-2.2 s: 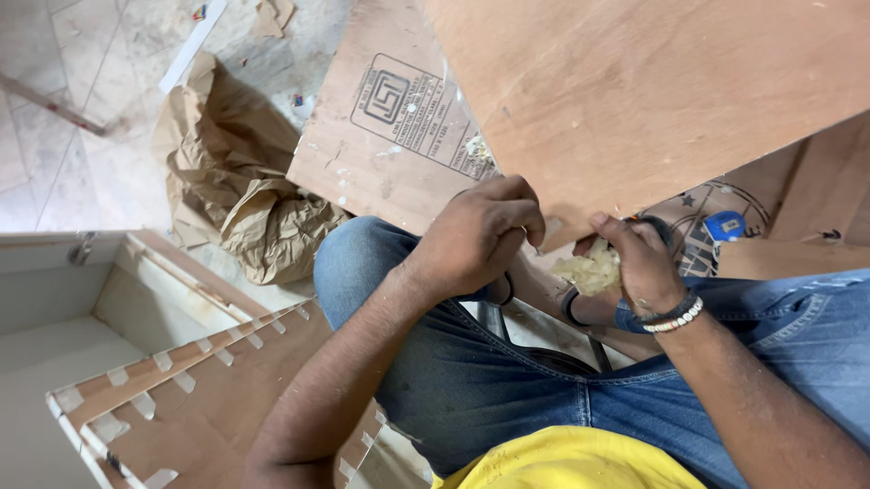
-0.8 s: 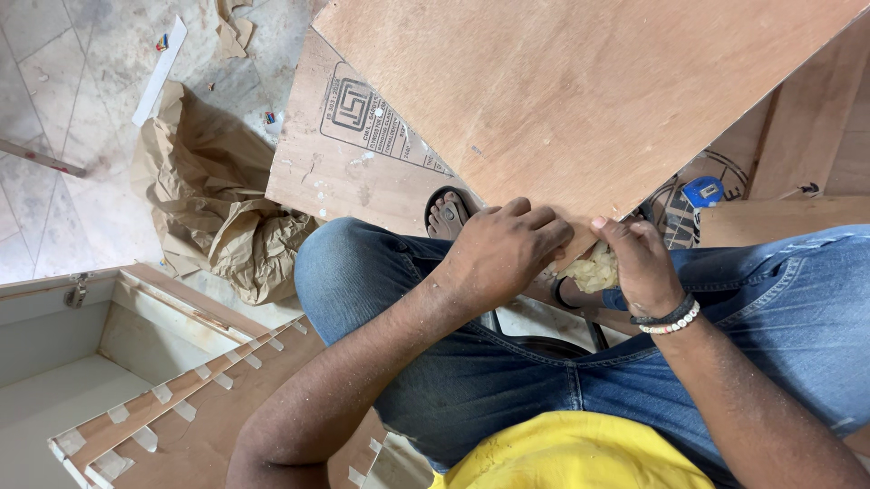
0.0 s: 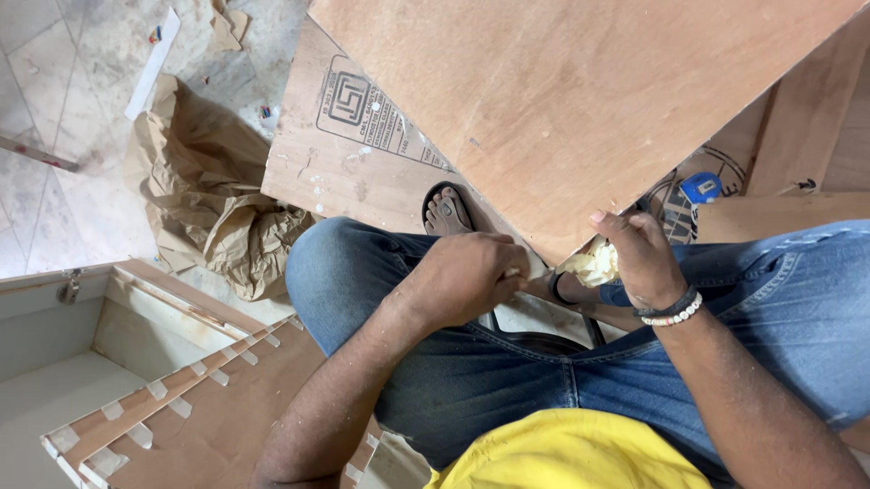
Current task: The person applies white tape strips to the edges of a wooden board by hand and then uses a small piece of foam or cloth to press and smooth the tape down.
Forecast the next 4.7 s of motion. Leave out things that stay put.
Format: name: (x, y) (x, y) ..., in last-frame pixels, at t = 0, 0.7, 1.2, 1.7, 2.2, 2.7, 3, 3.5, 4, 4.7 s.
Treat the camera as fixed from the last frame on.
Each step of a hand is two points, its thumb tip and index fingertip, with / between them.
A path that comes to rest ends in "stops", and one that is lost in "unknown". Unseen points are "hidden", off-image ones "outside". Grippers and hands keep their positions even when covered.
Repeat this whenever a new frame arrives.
plain plywood panel: (571, 88) (625, 8) (625, 8) (625, 8) (632, 2) (626, 1) outside outside outside outside
crumpled ball of masking tape: (593, 264) (621, 301) (635, 259) (741, 196) hidden hidden hidden hidden (571, 179) (571, 179)
left hand: (519, 278)/(514, 272) (575, 340)/(560, 311) (630, 288)/(609, 225) (571, 190)/(559, 141) outside outside/(360, 35) outside/(360, 9) outside (826, 165)/(846, 94) (744, 241)/(743, 207)
right hand: (600, 218)/(602, 247) (625, 270)/(581, 256) (655, 244)/(617, 225) (774, 167)/(782, 128) (638, 172)/(628, 171) (747, 137)/(674, 140) (676, 109)/(675, 114) outside outside (838, 399)/(807, 395)

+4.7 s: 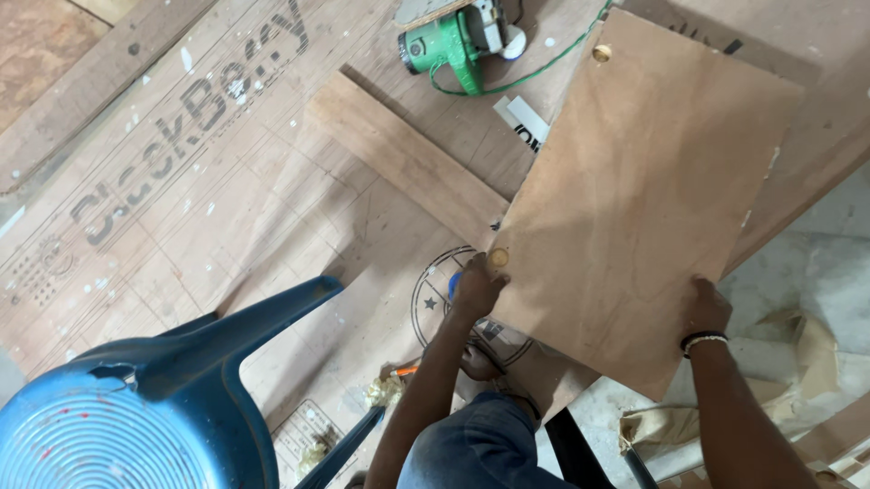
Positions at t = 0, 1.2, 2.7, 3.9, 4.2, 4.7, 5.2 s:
plain plywood panel: (642, 197) hidden hidden hidden hidden (492, 370) (492, 370)
plywood panel with taped edges: hidden outside outside outside (191, 469) outside outside
left hand: (509, 279)/(487, 259) outside outside outside outside outside (296, 485)/(308, 479)

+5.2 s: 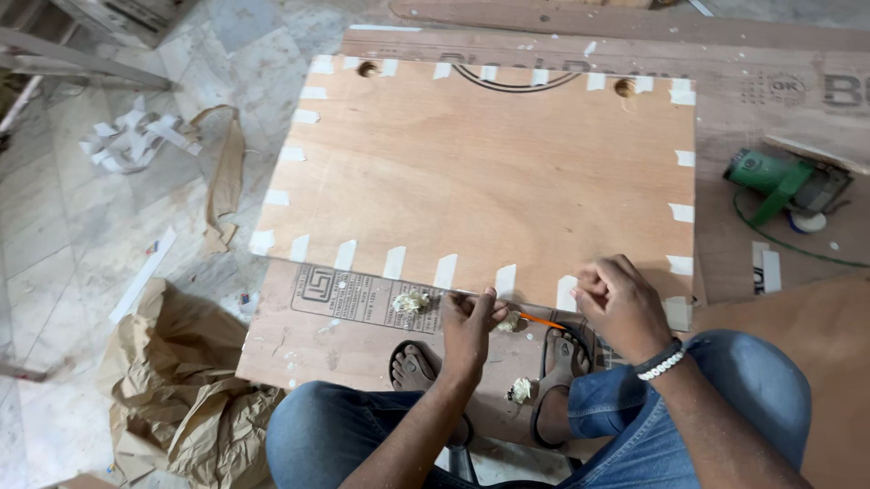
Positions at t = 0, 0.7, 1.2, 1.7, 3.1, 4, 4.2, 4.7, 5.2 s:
plywood panel with taped edges: (483, 183) (505, 178) (505, 178) (505, 178) (505, 178) (469, 174) stops
small wad of white tape strips: hidden (550, 317) (523, 307) (589, 348) hidden hidden hidden (519, 309) (520, 307)
white tape strip: (480, 354) (480, 354) (635, 284) (628, 289) hidden hidden hidden hidden hidden
white tape strip: (506, 280) (506, 280) (506, 280) (506, 280) (506, 280) (506, 280) (506, 280) (526, 270) (523, 274)
left hand: (488, 288)/(481, 294) (554, 319)/(561, 331) (519, 319)/(517, 316) (586, 349)/(588, 339) (601, 328)/(599, 325) (515, 340)/(527, 319) (506, 338)/(532, 291) (527, 314)/(525, 311) (527, 310)/(524, 305)
right hand: (574, 291)/(579, 277) (564, 347)/(571, 345) (634, 290)/(646, 281) (631, 296)/(639, 285) (576, 325)/(580, 255) (568, 258)/(567, 239) (543, 252)/(542, 234) (532, 258)/(539, 254) (528, 254)/(537, 251)

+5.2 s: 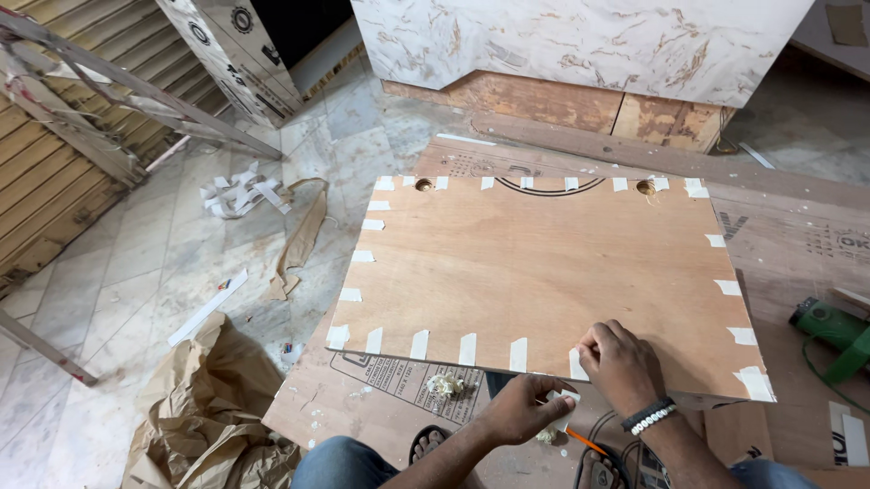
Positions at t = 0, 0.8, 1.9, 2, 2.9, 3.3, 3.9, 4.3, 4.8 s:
small wad of white tape strips: (565, 398) (569, 399) (512, 392) (508, 388) (537, 398) stops
white tape strip: (518, 355) (518, 355) (528, 354) (527, 350) (538, 345) stops
left hand: (573, 402)/(569, 398) (573, 399)/(581, 408) (508, 371)/(528, 378) (501, 366)/(523, 372) (531, 378)/(547, 382) (535, 375)/(550, 377) stops
right hand: (580, 348)/(591, 347) (581, 427)/(583, 425) (532, 351)/(539, 344) (533, 348)/(539, 336) (549, 340)/(552, 332) stops

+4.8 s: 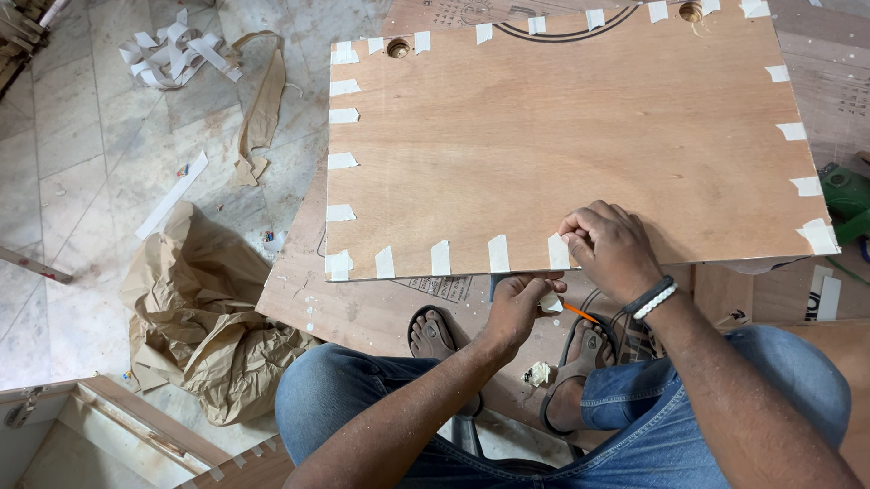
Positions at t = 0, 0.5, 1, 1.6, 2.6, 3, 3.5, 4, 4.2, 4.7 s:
plywood panel with taped edges: (564, 140) (564, 140) (564, 140) (564, 140) (564, 140) (564, 140) (578, 160) (559, 148) stops
small wad of white tape strips: (551, 303) (561, 298) (555, 291) hidden (505, 308) (508, 296) (520, 300) (536, 305) (543, 308) (448, 244)
white tape strip: (557, 251) (554, 250) (566, 284) hidden hidden hidden hidden hidden hidden hidden
white tape strip: (498, 253) (498, 253) (498, 253) (498, 253) (495, 272) (515, 295) hidden hidden hidden hidden
left hand: (547, 282)/(561, 280) (554, 280)/(567, 285) (558, 280)/(567, 294) (546, 373)/(563, 368) (521, 288)/(526, 295) (516, 267)/(533, 284) (541, 328)/(545, 319) (579, 356)/(595, 341) (553, 340)/(550, 330) (465, 253)/(452, 248)
right hand: (565, 239)/(568, 235) (555, 235)/(566, 234) (566, 311)/(566, 304) (484, 297)/(495, 240) (501, 254)/(509, 257) (530, 300)/(534, 295) (519, 289)/(499, 230) (575, 268)/(534, 223) (543, 283)/(531, 239) (492, 265)/(494, 249)

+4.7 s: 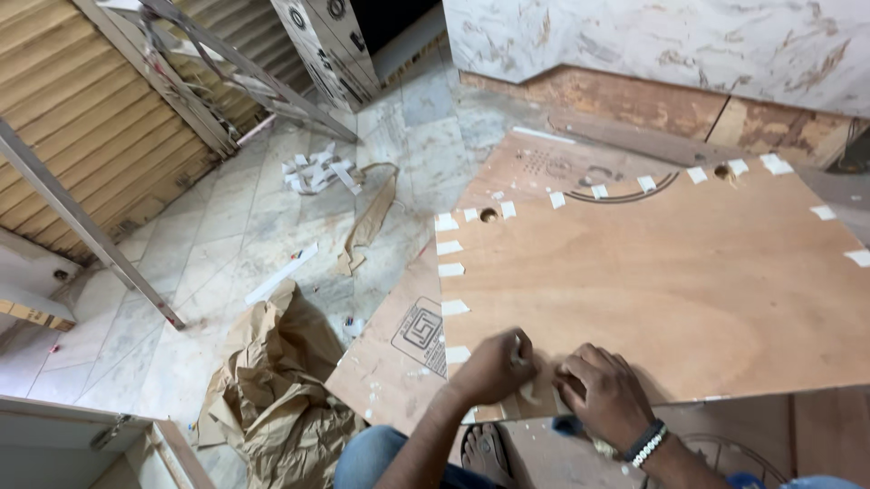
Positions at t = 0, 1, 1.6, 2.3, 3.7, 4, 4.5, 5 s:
small wad of white tape strips: (521, 353) hidden (521, 392) (556, 416) (560, 405) (559, 398) (556, 428) (554, 419)
left hand: (535, 366)/(524, 358) (560, 418)/(544, 385) (541, 383)/(531, 358) (559, 439)/(556, 399) (568, 416)/(574, 395) (558, 403)/(569, 391) (545, 442)/(561, 406) (553, 426)/(555, 420)
right hand: (559, 384)/(563, 369) (569, 385)/(574, 375) (593, 444)/(582, 421) (584, 466)/(583, 449) (577, 486)/(573, 438) outside/(596, 486) outside/(591, 477) outside

